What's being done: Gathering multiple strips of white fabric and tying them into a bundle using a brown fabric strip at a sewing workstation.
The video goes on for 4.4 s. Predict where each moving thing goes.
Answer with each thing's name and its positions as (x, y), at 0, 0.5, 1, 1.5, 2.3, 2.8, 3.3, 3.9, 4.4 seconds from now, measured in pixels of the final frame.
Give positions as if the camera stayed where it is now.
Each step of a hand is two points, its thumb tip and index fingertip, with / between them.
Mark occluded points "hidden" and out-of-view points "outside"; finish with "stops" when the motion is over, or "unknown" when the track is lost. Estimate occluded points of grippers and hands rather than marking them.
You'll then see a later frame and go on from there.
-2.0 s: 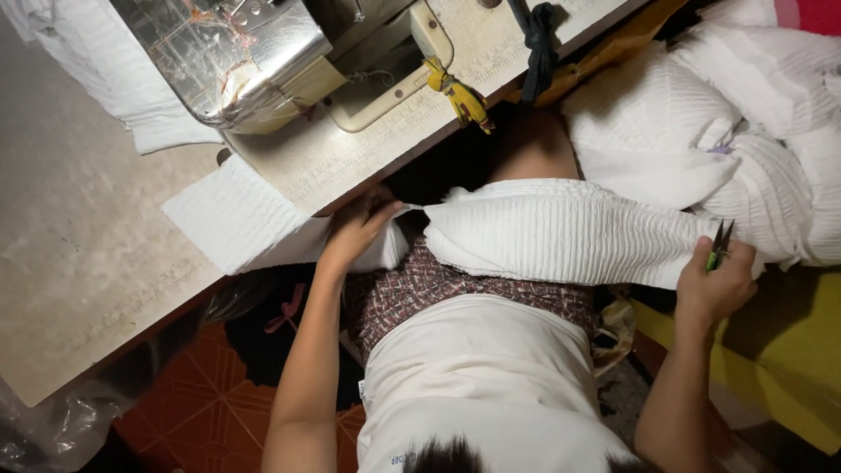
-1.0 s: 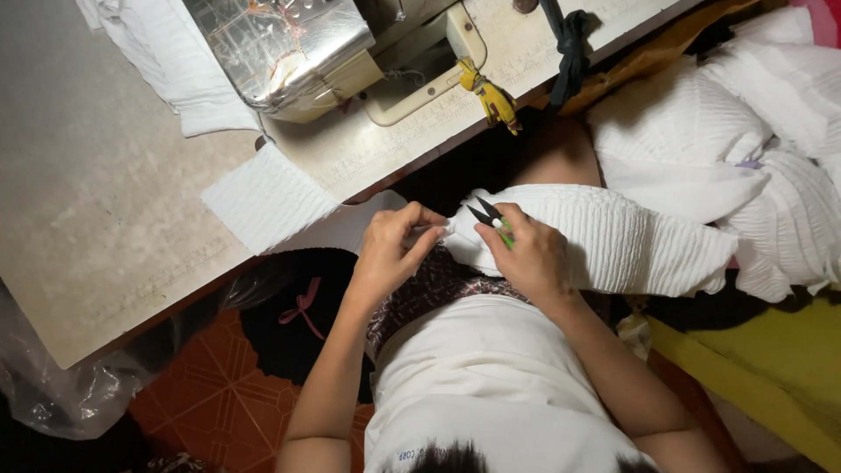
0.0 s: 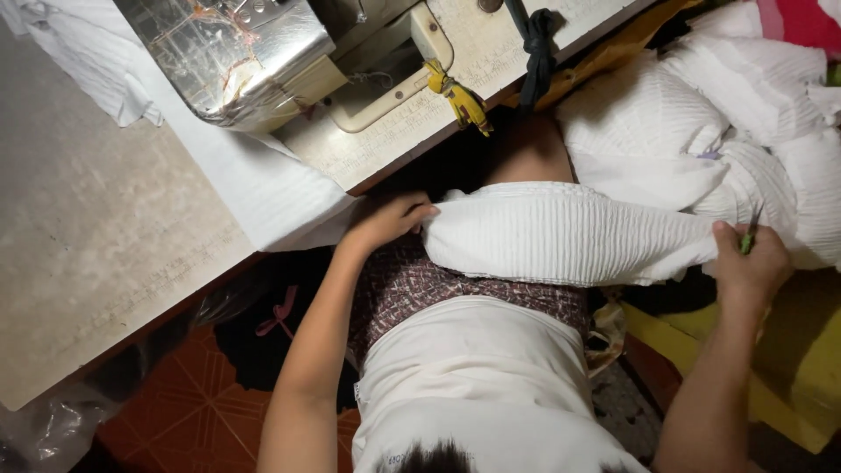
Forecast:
green thread snips: (750, 233) (494, 236) (458, 213) (562, 224) (719, 242) (443, 222) (485, 253) (781, 253) (682, 236)
white pleated fabric strip: (282, 197) (273, 204) (273, 201) (576, 314) (556, 240) (560, 234) (560, 234) hidden hidden
white pleated fabric strip: hidden hidden hidden hidden (263, 184) (262, 190) (290, 216) (586, 257) (545, 230)
white pleated fabric strip: hidden hidden hidden hidden hidden hidden hidden (213, 189) (233, 212)
left hand: (433, 211)/(425, 222) (398, 225)/(395, 227) (408, 239)/(399, 243) (445, 288)/(433, 279) (387, 215)/(377, 220) (408, 226)/(395, 233) (455, 272)/(441, 275) (409, 224)/(399, 235) (403, 226)/(380, 242)
right hand: (721, 227)/(732, 236) (489, 236)/(502, 219) (452, 227)/(462, 216) (741, 324)/(743, 301) (698, 227)/(737, 230) (436, 233)/(458, 226) (453, 293)/(451, 230) (764, 243)/(769, 248) (646, 218)/(685, 215)

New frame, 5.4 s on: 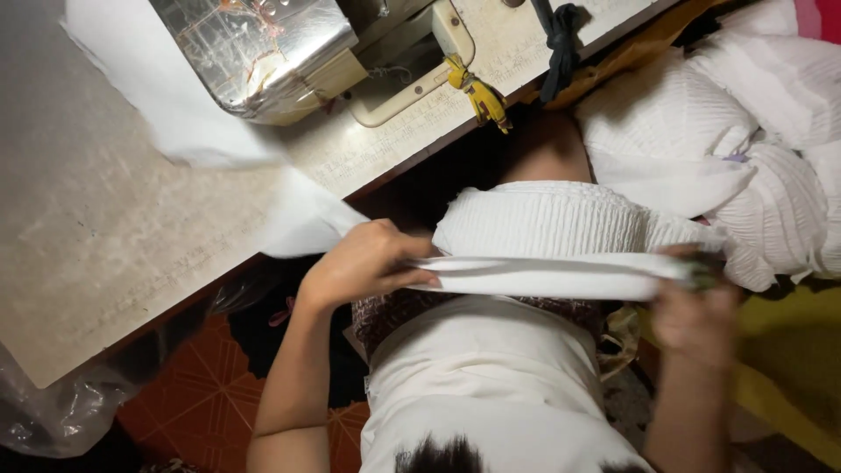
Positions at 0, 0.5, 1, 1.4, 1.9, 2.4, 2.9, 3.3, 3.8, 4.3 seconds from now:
green thread snips: (696, 272) (738, 242) (500, 242) (468, 228) (721, 286) (763, 252) (477, 235) (489, 233) (646, 263) (803, 292)
white pleated fabric strip: (526, 276) (571, 245) (574, 237) (574, 237) (574, 237) hidden hidden hidden hidden hidden
white pleated fabric strip: hidden (272, 209) (265, 240) (305, 270) (528, 295) (580, 248) (571, 240) (571, 240) (571, 240) hidden
white pleated fabric strip: hidden hidden hidden hidden hidden (299, 240) (277, 196) (278, 203) (595, 287) (592, 238)
left hand: (443, 289)/(424, 273) (445, 212)/(444, 208) (424, 223)/(421, 230) (426, 233)/(422, 238) (426, 309)/(405, 283) (417, 195)/(429, 195) (431, 219)/(426, 216) (446, 237)/(436, 222) (455, 287)/(460, 272) (396, 214)/(414, 215)
right hand: (657, 275)/(667, 263) (724, 241)/(726, 259) (487, 248)/(505, 229) (458, 235)/(474, 233) (675, 269)/(685, 262) (753, 240)/(750, 252) (465, 245)/(484, 224) (473, 247)/(478, 217) (748, 281)/(748, 293) (781, 274)/(782, 296)

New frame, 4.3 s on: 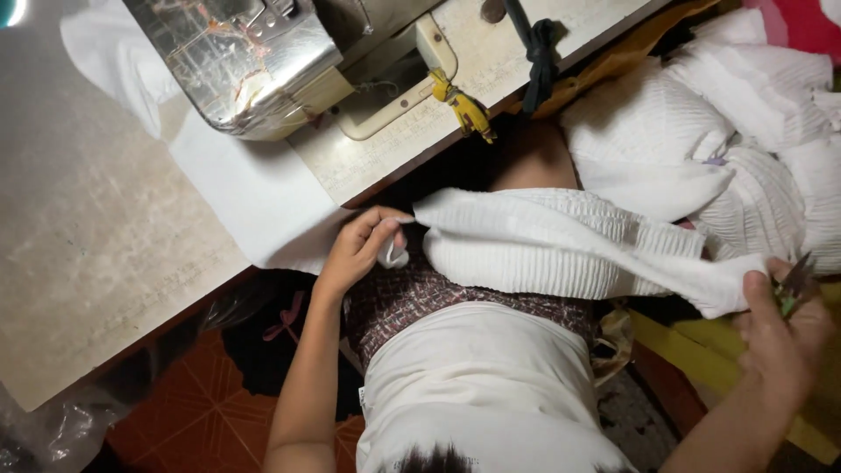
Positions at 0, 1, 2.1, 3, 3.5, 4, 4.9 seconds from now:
green thread snips: (791, 289) (743, 278) (654, 256) (645, 308) (641, 333) (695, 326) (721, 234)
white pleated fabric strip: (585, 239) (564, 256) (509, 259) (490, 295) (482, 288) (502, 283) (563, 249)
left hand: (391, 219)/(408, 219) (401, 219)/(398, 225) (352, 208)/(368, 211) (323, 224)/(336, 225) (294, 222)/(305, 222) (296, 220)/(308, 220) (378, 220)/(381, 226)
right hand: (769, 272)/(771, 294) (709, 275)/(721, 259) (630, 256)/(623, 260) (596, 342)/(594, 342) (618, 346)/(612, 342) (669, 334)/(665, 329) (687, 227)/(723, 223)

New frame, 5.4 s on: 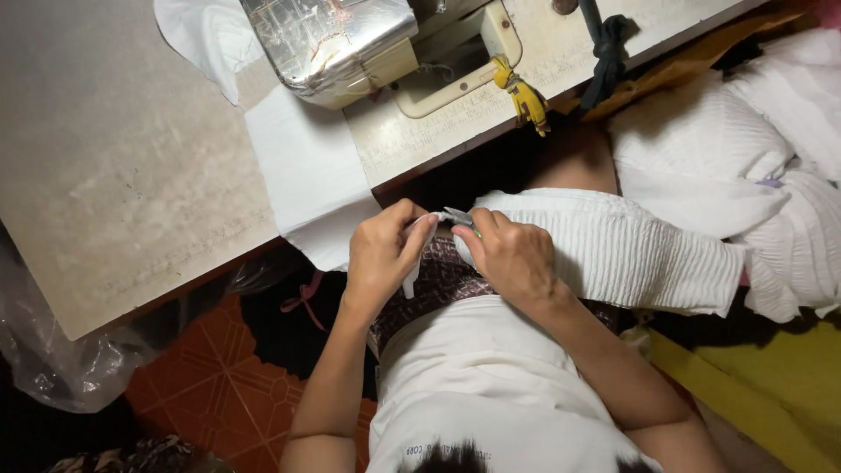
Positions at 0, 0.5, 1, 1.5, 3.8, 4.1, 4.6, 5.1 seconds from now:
green thread snips: (464, 221) (665, 284) (740, 280) (799, 276) (659, 258) (470, 226) (620, 285) (632, 267)
white pleated fabric strip: (315, 184) (410, 246) (616, 297) (607, 268) hidden hidden hidden hidden
white pleated fabric strip: hidden hidden (308, 183) (334, 172) (596, 247) (596, 247) (596, 247) hidden
white pleated fabric strip: hidden hidden hidden hidden (322, 169) (322, 170) (385, 192) (635, 286)
left hand: (434, 217)/(428, 225) (488, 286)/(497, 264) (422, 237)/(423, 242) (427, 226)/(432, 228) (444, 220)/(437, 230) (451, 232)/(442, 240) (488, 279)/(484, 266) (442, 234)/(432, 241)
right hand: (460, 233)/(479, 224) (622, 285)/(626, 273) outside/(830, 306) (770, 258)/(777, 274) (633, 245)/(660, 238) (468, 239)/(486, 231) (573, 290)/(583, 279) (819, 282)/(827, 286)

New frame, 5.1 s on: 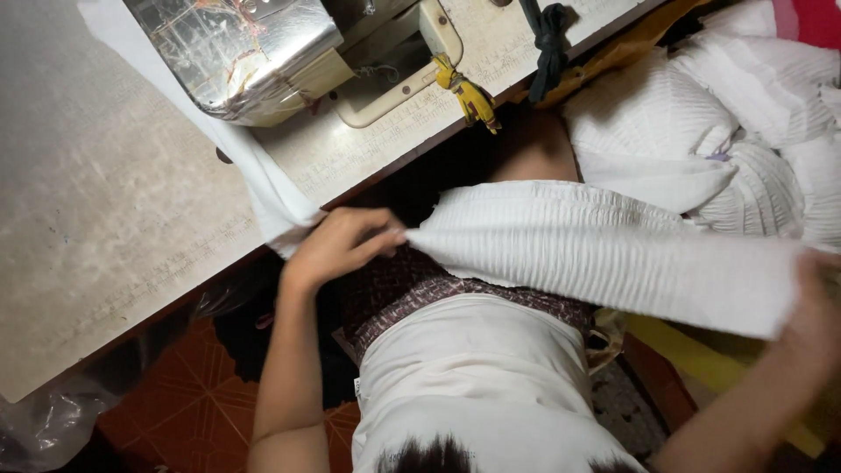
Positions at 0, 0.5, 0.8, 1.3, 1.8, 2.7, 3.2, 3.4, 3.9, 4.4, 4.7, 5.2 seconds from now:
green thread snips: (601, 250) (610, 232) (444, 222) (553, 273) (507, 254) (439, 226) (531, 278) (611, 266) (724, 250) (457, 246) (486, 233) (605, 257)
white pleated fabric strip: (605, 269) (567, 238) (567, 238) (567, 238) hidden hidden hidden hidden hidden hidden hidden hidden
white pleated fabric strip: (263, 184) (263, 164) (263, 174) (316, 201) (619, 280) (565, 241) (565, 241) (565, 241) hidden hidden hidden hidden
white pleated fabric strip: hidden hidden hidden hidden (270, 190) (277, 189) (317, 203) (571, 319) (565, 252) stops
white pleated fabric strip: hidden hidden hidden hidden hidden hidden hidden (265, 192) (256, 236) (348, 245) (348, 243) (517, 271)
left hand: (408, 238)/(398, 246) (410, 219)/(404, 226) (419, 234)/(410, 243) (471, 294)/(461, 287) (401, 247)/(399, 255) (415, 227)/(411, 229) (469, 283)/(467, 267) (394, 310)/(359, 307) (412, 207)/(412, 203) (435, 243)/(425, 223) (425, 234)/(411, 207) (491, 289)/(501, 244)
right hand: (776, 242)/(783, 246) (584, 226)/(609, 212) (441, 237)/(459, 226) (509, 295)/(509, 277) (805, 285)/(814, 283) (437, 241)/(453, 228) (493, 300)/(492, 281) (775, 353)/(809, 316) (711, 242)/(723, 245) (449, 257)/(465, 238) (468, 239)/(470, 226) (560, 254)/(570, 240)

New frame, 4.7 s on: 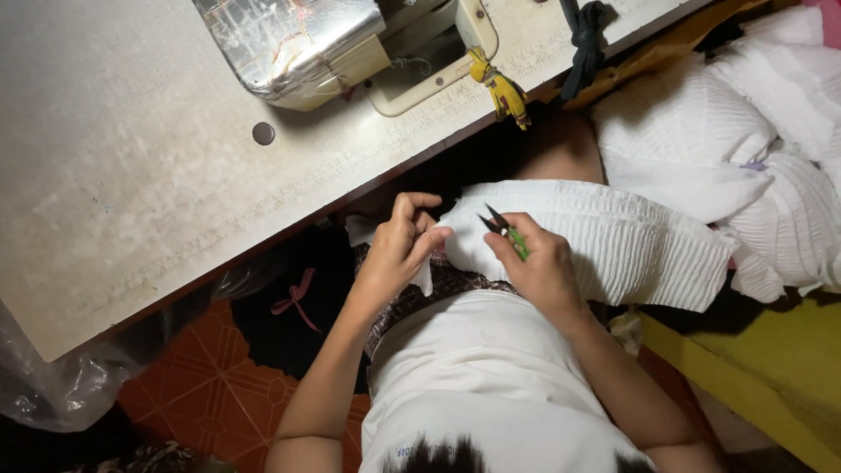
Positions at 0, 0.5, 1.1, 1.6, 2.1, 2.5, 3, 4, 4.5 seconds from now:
green thread snips: (509, 233) (631, 264) hidden hidden (727, 216) (478, 38) (504, 51) stops
stack of white pleated strips: (591, 240) (591, 240) (591, 240) (591, 240) (586, 240) (560, 241) (586, 252) (566, 247) (566, 247)
white pleated fabric strip: (374, 234) (542, 271) (637, 290) (643, 303) (578, 255) (551, 244) (566, 259) stops
left hand: (449, 229)/(437, 202) (513, 288)/(526, 243) (452, 232)/(450, 245) (461, 251)/(459, 250) (487, 226)/(443, 182) (510, 202)/(477, 201) (502, 221)/(483, 205) (449, 178)/(449, 158) (702, 359)/(743, 292)
right hand: (491, 237)/(494, 225) (585, 257)/(596, 243) (813, 297)/(828, 292) (816, 286)/(817, 292) (685, 212)/(750, 188) (500, 51)/(496, 15) (569, 213)/(577, 194) (532, 362)/(566, 339) (752, 391)/(743, 368)

